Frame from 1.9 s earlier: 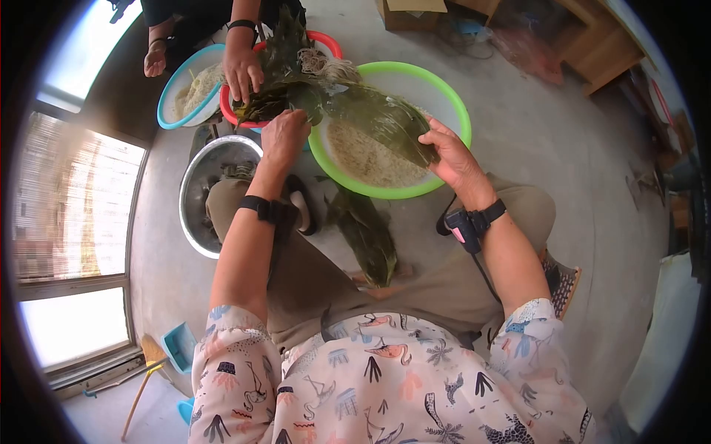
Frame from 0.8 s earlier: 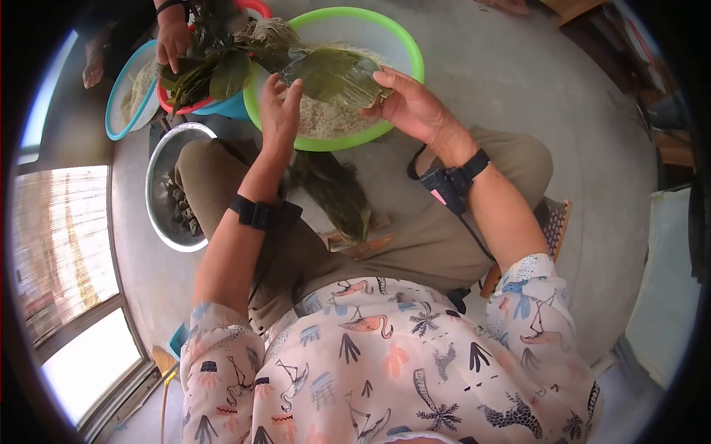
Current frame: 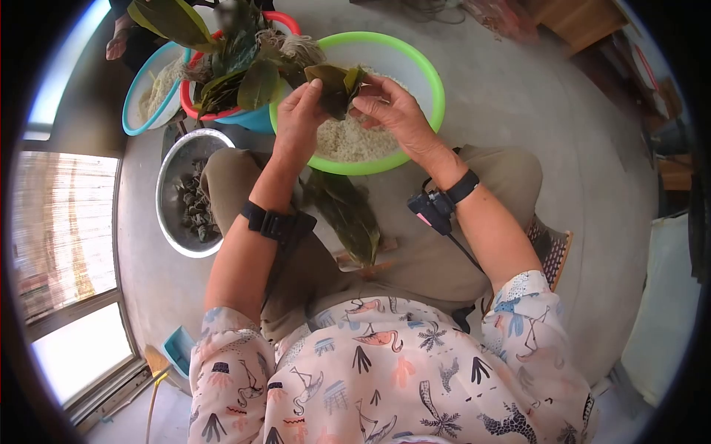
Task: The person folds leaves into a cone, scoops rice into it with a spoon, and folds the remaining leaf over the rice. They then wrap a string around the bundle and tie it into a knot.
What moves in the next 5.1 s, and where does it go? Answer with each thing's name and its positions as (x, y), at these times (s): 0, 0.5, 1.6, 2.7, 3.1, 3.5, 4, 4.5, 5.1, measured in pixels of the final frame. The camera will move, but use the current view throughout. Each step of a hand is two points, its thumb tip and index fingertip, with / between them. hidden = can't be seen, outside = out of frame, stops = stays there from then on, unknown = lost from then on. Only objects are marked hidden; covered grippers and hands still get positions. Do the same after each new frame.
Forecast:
broad green bamboo leaves: (336, 89) (333, 88) (242, 79) (308, 79) (340, 81) (402, 76) (426, 82) (404, 87) (401, 94)
olive green bamboo leaf: hidden hidden hidden hidden (287, 86) (268, 94) (254, 100) (220, 72) (309, 168)
narrow dark green bamboo leaf: hidden (370, 78) (384, 79) (296, 95) stops
left hand: (317, 82)/(333, 82) (315, 83)/(328, 79) (203, 96)/(210, 76) (278, 90)/(294, 80) (269, 89)/(283, 80) (203, 94)/(214, 79) (199, 99)/(216, 80) (189, 72)/(200, 50) (306, 218)/(317, 209)
right hand: (361, 97)/(357, 82) (369, 86)/(363, 82) (446, 92)/(441, 93) (328, 81)/(326, 83) (357, 83)/(349, 74) (444, 72)/(432, 56) (476, 76)/(458, 57) (455, 77)/(443, 62) (447, 74)/(429, 58)

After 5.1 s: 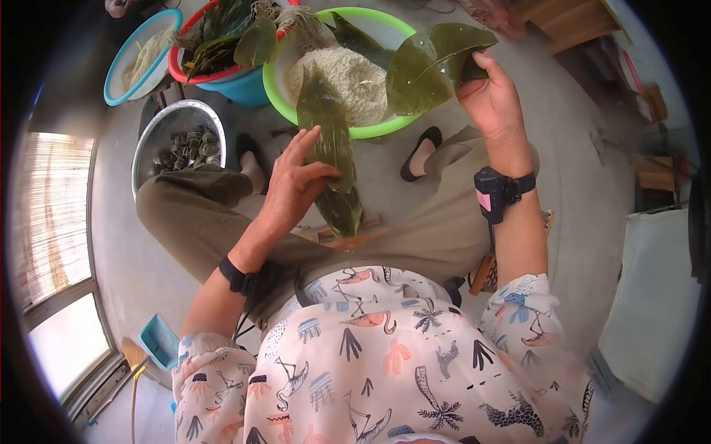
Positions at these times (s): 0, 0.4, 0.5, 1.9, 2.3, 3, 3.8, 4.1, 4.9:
broad green bamboo leaves: (431, 64) (406, 77) (378, 87) (327, 137) (325, 149) (348, 167) (327, 65) (334, 66) (334, 76)
olive green bamboo leaf: (325, 128) (322, 142) (320, 142) hidden hidden hidden hidden hidden hidden
left hand: (318, 180)/(332, 170) (306, 182)/(311, 163) (296, 163)/(295, 148) (321, 151)/(332, 149) (322, 159)/(327, 157) (311, 126)/(333, 128) (322, 42)/(324, 36) (329, 43)/(330, 36) (333, 49)/(332, 43)
right hand: (478, 53)/(461, 37) (452, 23)/(422, 14) (406, 39)/(377, 33) (325, 68)/(315, 70) (346, 76)/(348, 66) (360, 162)/(346, 153) (358, 32)/(357, 26) (355, 30)/(358, 27) (345, 41)/(347, 34)

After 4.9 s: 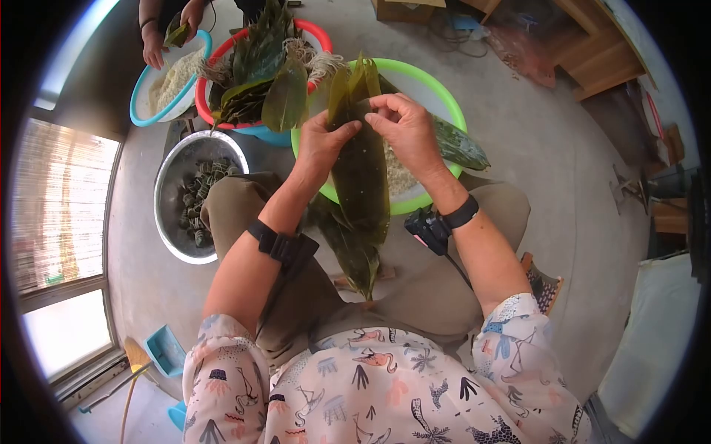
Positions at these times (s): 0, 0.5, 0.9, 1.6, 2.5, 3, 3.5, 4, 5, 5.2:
broad green bamboo leaves: (359, 153) (362, 155) (355, 152) (351, 150) (361, 148) (364, 154) (364, 169) stops
left hand: (359, 124)/(359, 114) (364, 127)/(364, 119) (349, 116)/(348, 102) (325, 99)/(325, 93) (347, 117)/(351, 106) (351, 113)/(355, 104) (348, 121)/(354, 123) (328, 95)/(347, 99) (358, 126)/(354, 114) (363, 125)/(357, 114)

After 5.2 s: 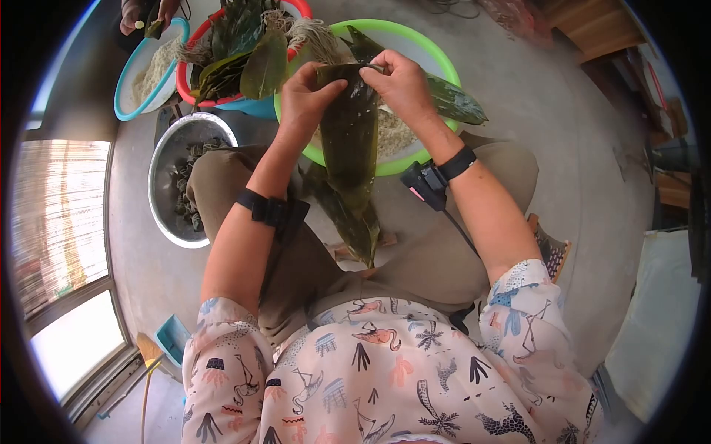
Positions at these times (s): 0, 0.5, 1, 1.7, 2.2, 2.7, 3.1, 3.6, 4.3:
broad green bamboo leaves: (350, 131) (353, 130) (352, 134) (350, 137) (348, 141) (375, 139) (359, 148) (359, 146) (312, 173)
left hand: (346, 81)/(338, 71) (352, 84)/(344, 72) (339, 82)/(327, 71) (342, 86)/(350, 70) (359, 93)/(344, 64) (355, 77)/(353, 65) (338, 74)/(365, 86) (318, 79)/(344, 85) (283, 107)/(305, 112)
right hand: (362, 71)/(372, 69) (360, 73)/(368, 66) (349, 85)/(357, 73) (364, 69)/(359, 71) (350, 87)/(357, 73) (367, 78)/(370, 70) (358, 82)/(364, 72) (349, 93)/(362, 94) (398, 121)/(394, 109)

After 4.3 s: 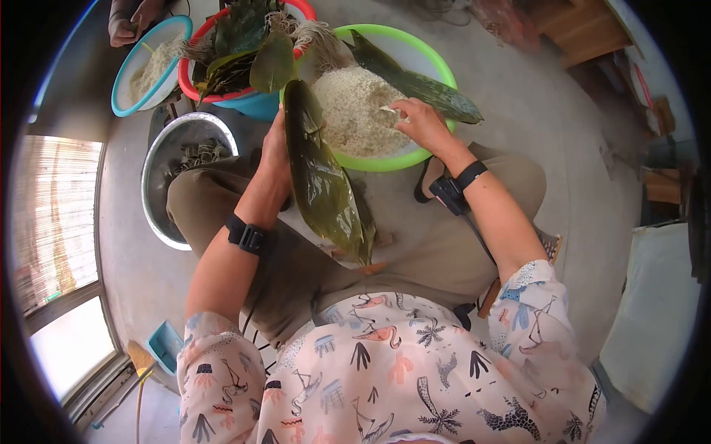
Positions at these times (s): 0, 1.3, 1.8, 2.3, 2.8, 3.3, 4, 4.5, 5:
broad green bamboo leaves: (320, 169) (336, 154) (353, 156) (337, 163) (332, 161) (348, 156) (350, 160) (335, 160) (343, 158)
white spoon: (390, 110) (383, 101) (346, 89) (398, 110) (379, 111) (331, 86) (339, 93) (383, 100) (367, 84)
left hand: (293, 103)/(314, 109) (292, 98)/(319, 102) (304, 95)/(338, 95) (292, 99)/(318, 102) (283, 100)/(308, 102) (300, 96)/(332, 93) (303, 97)/(335, 97) (295, 100)/(313, 99) (299, 101)/(315, 96)
right hand: (400, 122)/(396, 110) (405, 94)/(398, 96) (362, 84)/(356, 79) (407, 97)/(403, 98) (396, 106)/(389, 108) (350, 92)/(344, 84) (365, 87)/(353, 86) (399, 94)/(392, 94) (397, 82)/(387, 80)

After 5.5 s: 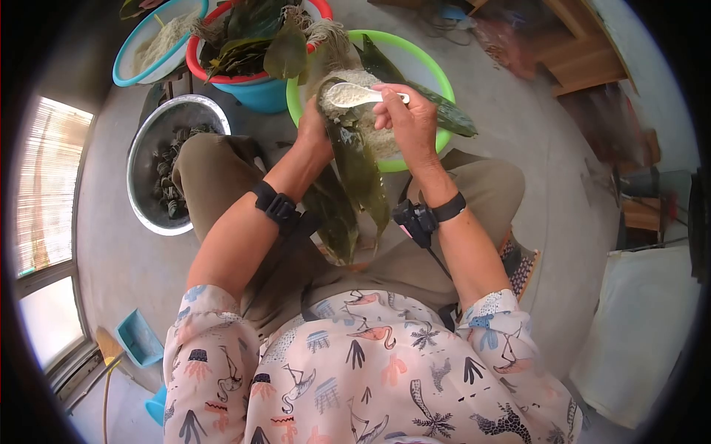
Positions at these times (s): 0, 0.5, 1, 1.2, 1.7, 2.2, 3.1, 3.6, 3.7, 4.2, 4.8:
broad green bamboo leaves: (355, 158) (355, 158) (344, 159) (341, 158) (352, 155) (353, 155) (354, 154) (357, 154) (355, 154) (356, 151) (367, 152)
white spoon: (360, 95) (359, 91) (381, 121) (379, 117) (362, 84) (346, 97) (361, 94) (349, 87) (350, 85) hidden hidden
left hand: (329, 93)/(347, 89) (334, 91)/(351, 89) (316, 90)/(336, 88) (308, 91)/(328, 90) (321, 89)/(343, 86) (321, 86)/(345, 85) (318, 81)/(347, 81) (314, 84)/(346, 83) (314, 84)/(345, 82) (316, 84)/(346, 81) (330, 84)/(359, 83)
right hand: (388, 94)/(378, 91) (387, 87)/(376, 88) (395, 114)/(388, 114) (397, 114)/(389, 113) (385, 86)/(380, 81) (379, 93)/(368, 92) (398, 97)/(385, 95) (387, 85)/(373, 84) (381, 86)/(369, 85) (397, 112)/(394, 85) (387, 122)/(360, 102)

